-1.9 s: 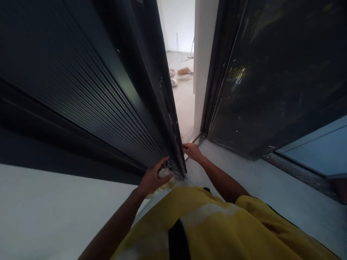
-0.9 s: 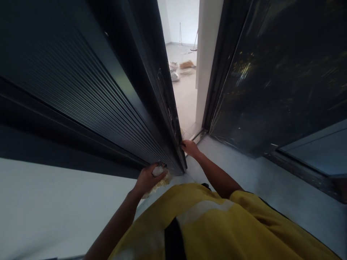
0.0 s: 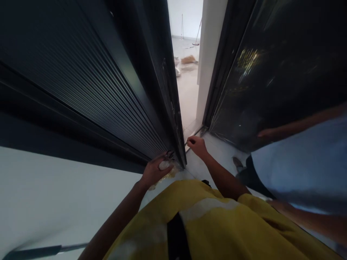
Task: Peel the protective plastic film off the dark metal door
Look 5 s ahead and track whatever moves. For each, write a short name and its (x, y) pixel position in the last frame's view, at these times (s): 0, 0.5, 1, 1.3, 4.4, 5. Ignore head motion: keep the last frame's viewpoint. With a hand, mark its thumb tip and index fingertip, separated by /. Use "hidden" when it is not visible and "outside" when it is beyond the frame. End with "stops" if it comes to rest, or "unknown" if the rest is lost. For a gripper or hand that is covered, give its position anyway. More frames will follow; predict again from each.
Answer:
right hand: (189, 140)/(187, 141) (187, 140)/(186, 142) (183, 140)/(182, 142) (185, 139)/(184, 142) outside/(152, 7) outside

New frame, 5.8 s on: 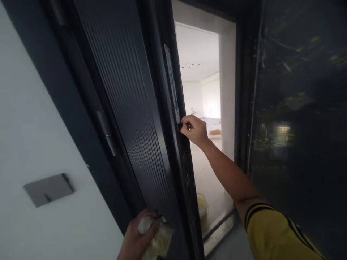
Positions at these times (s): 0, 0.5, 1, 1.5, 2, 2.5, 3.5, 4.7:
crumpled wad of yellowish plastic film: (156, 238) (194, 207) (181, 126) (181, 122) (178, 125) (178, 125) (180, 125) (192, 133)
blue-printed film strip with black backing: (171, 82) (171, 82) (178, 74) (168, 75) (167, 75) (167, 75) (167, 78) (173, 77)
left hand: (159, 219)/(158, 219) (189, 190)/(185, 188) (189, 107)/(183, 97) (189, 101)/(180, 101) (185, 101)/(177, 101) (186, 102)/(176, 101) (187, 103)/(177, 103) (196, 111)/(191, 110)
right hand: (186, 125)/(184, 126) (187, 118)/(187, 119) (210, 98)/(207, 99) (183, 130)/(179, 129) (183, 126)/(181, 128) (184, 129)/(181, 130) (194, 99)/(193, 102) (204, 79)/(203, 85)

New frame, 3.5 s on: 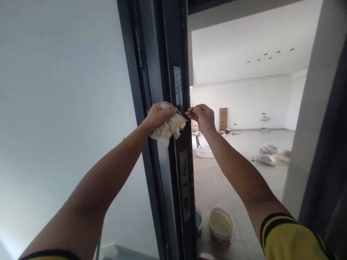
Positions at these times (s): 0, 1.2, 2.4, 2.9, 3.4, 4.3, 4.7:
crumpled wad of yellowish plastic film: (170, 126) (178, 135) (177, 107) (202, 93) (165, 168) (136, 196) (137, 196)
blue-printed film strip with black backing: (178, 90) (182, 88) (196, 59) (233, 46) (155, 132) (126, 168) (129, 167)
left hand: (177, 111)/(174, 110) (184, 118)/(184, 116) (182, 86)/(176, 69) (225, 79)/(226, 81) (179, 144)/(180, 134) (149, 175)/(152, 170) (151, 176)/(154, 172)
right hand: (192, 107)/(192, 110) (196, 91)/(199, 95) unknown

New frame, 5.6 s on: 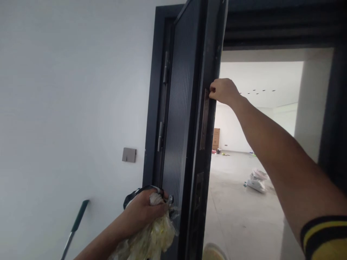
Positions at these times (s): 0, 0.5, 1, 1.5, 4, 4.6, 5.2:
blue-printed film strip with black backing: (138, 191) (134, 195) (135, 194) (135, 195) hidden (131, 203) (134, 203)
right hand: (209, 92)/(209, 93) (212, 91)/(208, 93) (212, 92)/(208, 93) (212, 92)/(211, 94) (212, 92)/(210, 94) (210, 111)/(209, 112) (211, 112)/(207, 115)

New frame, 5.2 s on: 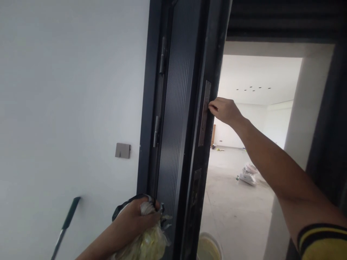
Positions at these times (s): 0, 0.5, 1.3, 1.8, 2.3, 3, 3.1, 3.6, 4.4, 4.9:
crumpled wad of yellowish plastic film: (147, 238) (147, 239) (146, 240) (140, 247) (136, 248) (134, 247) (134, 247) (136, 246) (145, 244) (185, 259)
blue-printed film strip with black backing: (127, 202) (127, 203) (126, 203) (118, 209) (113, 211) (110, 211) (110, 211) (113, 209) (124, 207) hidden
right hand: (211, 106)/(207, 109) (210, 106)/(207, 109) (211, 109)/(209, 114) (213, 107)/(210, 110) (213, 107)/(210, 110) (213, 108)/(211, 110) (213, 108)/(211, 110) (212, 108)/(210, 109) (241, 96)/(240, 97) (191, 221)/(183, 214)

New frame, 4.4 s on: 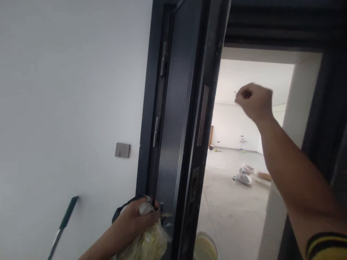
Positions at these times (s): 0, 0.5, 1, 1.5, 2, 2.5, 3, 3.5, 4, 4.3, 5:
crumpled wad of yellowish plastic film: (147, 237) (184, 250) outside (195, 255) outside outside outside outside outside outside outside
left hand: (160, 211)/(158, 210) (185, 203)/(178, 202) unknown
right hand: (236, 101)/(235, 102) (189, 216)/(182, 210) outside/(195, 231) (190, 254)/(190, 231) (209, 156)/(208, 156) (209, 157)/(209, 158) (210, 155)/(208, 156) (208, 156)/(209, 158) (209, 158)/(210, 159) (211, 156)/(208, 159) (209, 165)/(210, 168)

